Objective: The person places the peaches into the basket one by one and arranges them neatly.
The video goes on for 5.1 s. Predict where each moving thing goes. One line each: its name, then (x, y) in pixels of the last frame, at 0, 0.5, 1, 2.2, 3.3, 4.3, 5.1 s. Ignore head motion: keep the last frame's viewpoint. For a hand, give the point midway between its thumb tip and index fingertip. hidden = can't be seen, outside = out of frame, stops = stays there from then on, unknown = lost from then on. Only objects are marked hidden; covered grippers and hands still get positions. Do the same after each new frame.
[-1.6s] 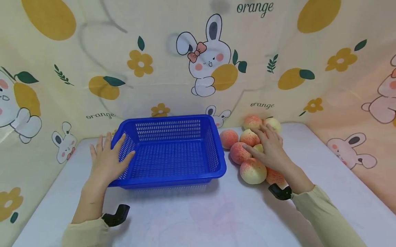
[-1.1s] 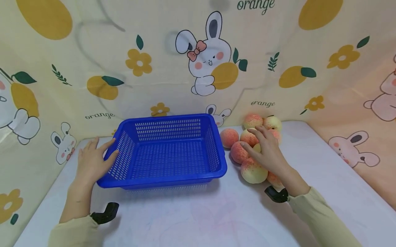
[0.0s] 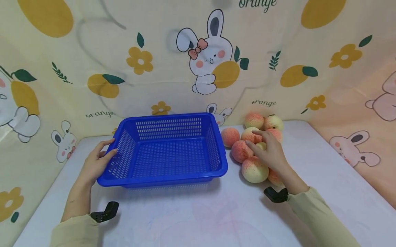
red-pink peach: (241, 151) (241, 151) (241, 151) (238, 151) (237, 137) (214, 117) (198, 117)
right hand: (253, 137) (255, 137) (244, 139) (241, 149) (240, 133) (219, 111) (203, 112)

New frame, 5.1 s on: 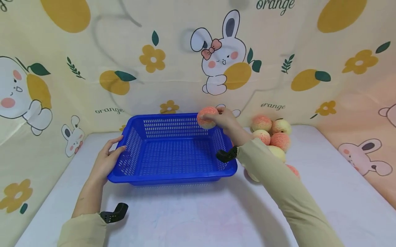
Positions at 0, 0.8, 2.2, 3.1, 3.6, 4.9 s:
red-pink peach: (208, 117) (201, 127) (200, 137) stops
right hand: (213, 113) (204, 123) (207, 122) (225, 120) (237, 122) (238, 132)

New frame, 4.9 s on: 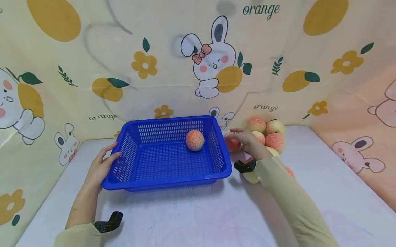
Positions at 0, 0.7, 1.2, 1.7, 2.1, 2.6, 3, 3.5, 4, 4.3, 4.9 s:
pink-orange peach: (232, 142) (232, 139) (233, 132) (231, 123) (221, 118) (209, 119) (201, 123) (187, 128) (175, 132) (174, 136) (178, 142)
right hand: (232, 134) (232, 133) (236, 125) (233, 114) (224, 111) (212, 112) (203, 115) (188, 120) (177, 125) (175, 130) (178, 136)

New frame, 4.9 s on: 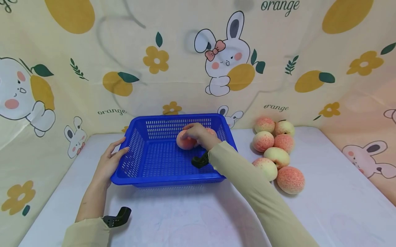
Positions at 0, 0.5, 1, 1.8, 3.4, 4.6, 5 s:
yellow and pink peach: (264, 141) (264, 141) (264, 141) (264, 141) hidden (248, 125) (243, 120)
right hand: (186, 134) (192, 130) (204, 122) (237, 120) unknown

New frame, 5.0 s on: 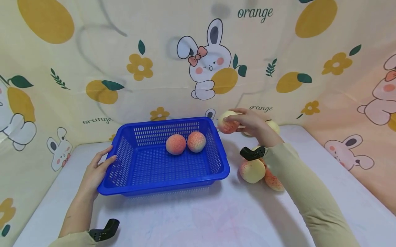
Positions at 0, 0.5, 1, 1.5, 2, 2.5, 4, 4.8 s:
yellow and pink peach: (228, 122) (214, 121) (198, 127) (190, 137) (187, 146) (185, 149) (186, 155) (186, 155)
right hand: (230, 115) (215, 114) (198, 121) (190, 131) (187, 139) (185, 143) (203, 133) (226, 128)

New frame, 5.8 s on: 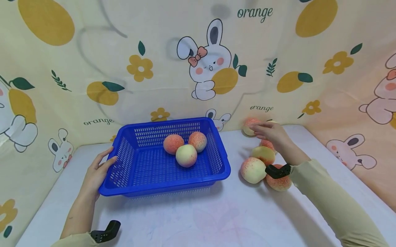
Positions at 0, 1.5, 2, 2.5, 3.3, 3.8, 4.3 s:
speckled pink peach: (269, 144) (269, 144) (270, 143) (271, 139) (265, 133) (251, 131) (242, 132)

